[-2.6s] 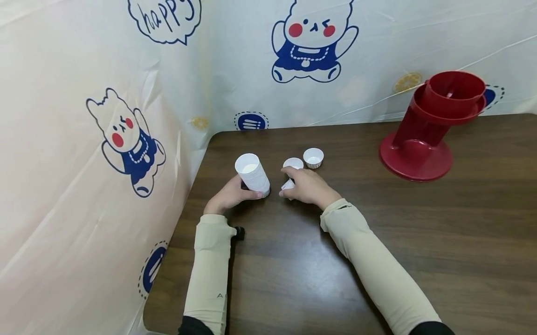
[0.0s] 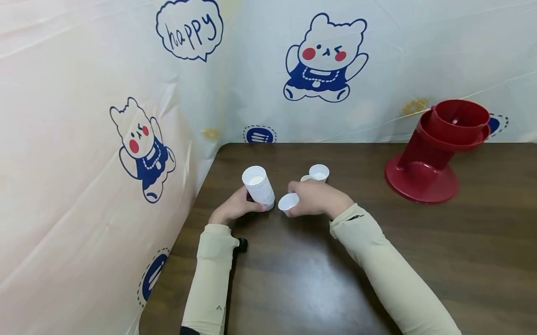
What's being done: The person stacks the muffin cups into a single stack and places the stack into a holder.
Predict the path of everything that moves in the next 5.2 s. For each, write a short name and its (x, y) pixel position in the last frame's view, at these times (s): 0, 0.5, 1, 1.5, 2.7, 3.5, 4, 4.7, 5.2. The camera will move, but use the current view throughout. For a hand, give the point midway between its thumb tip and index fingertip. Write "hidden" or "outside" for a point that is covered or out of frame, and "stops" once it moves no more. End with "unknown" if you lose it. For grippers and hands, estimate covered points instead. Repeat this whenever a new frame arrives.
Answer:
white paper muffin cup: (289, 203) (305, 192) (331, 190) (295, 176) (254, 176) hidden hidden hidden hidden
white paper muffin cup: (306, 181) (304, 186) (301, 192) (301, 192) (301, 192) (301, 192) (302, 193) (299, 192) (295, 186)
right hand: (282, 207) (296, 194) (320, 190) (285, 177) (239, 171) (274, 177) (296, 189) (291, 191) (285, 183)

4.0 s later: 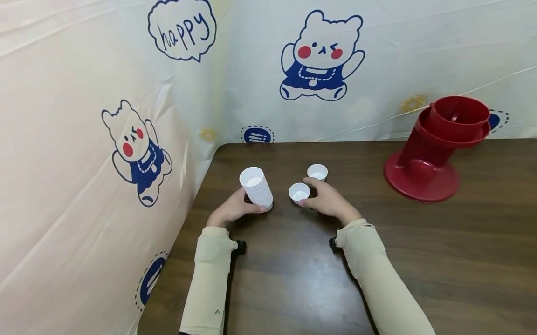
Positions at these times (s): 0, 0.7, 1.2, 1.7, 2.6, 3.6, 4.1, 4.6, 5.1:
white paper muffin cup: (300, 194) (297, 192) (293, 187) (272, 170) (248, 169) hidden hidden hidden hidden
right hand: (294, 190) (289, 191) (282, 184) (263, 170) (238, 167) (309, 156) (312, 166) (304, 173) (302, 177)

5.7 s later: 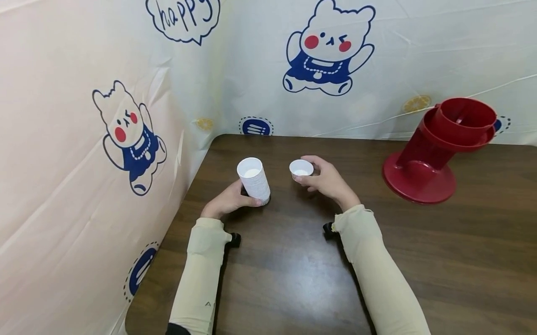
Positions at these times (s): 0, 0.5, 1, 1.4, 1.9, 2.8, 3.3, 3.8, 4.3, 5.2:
stack of white muffin cups: (253, 181) (253, 181) (253, 181) (253, 181) (253, 181) (256, 180) (277, 169) (313, 157) (413, 96) (516, 66)
white paper muffin cup: (301, 170) (281, 160) (256, 158) (248, 160) (248, 168) hidden hidden hidden hidden hidden
left hand: (252, 192) (253, 191) (253, 189) (253, 188) (252, 189) (256, 189) (270, 177) (305, 166) (395, 109) (485, 83)
right hand: (291, 169) (270, 159) (245, 156) (237, 157) (236, 164) (249, 172) (270, 162) (307, 149) (411, 85) (524, 47)

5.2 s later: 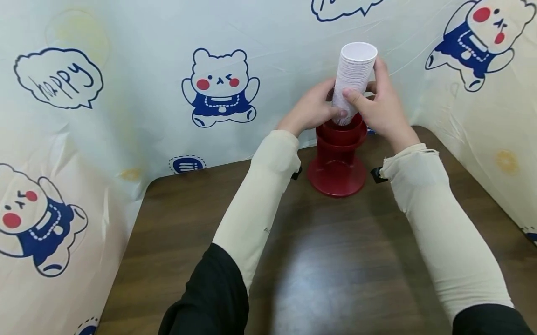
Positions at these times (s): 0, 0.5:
stack of white muffin cups: (352, 82) (344, 97)
left hand: (341, 96) (335, 107)
right hand: (350, 68) (338, 88)

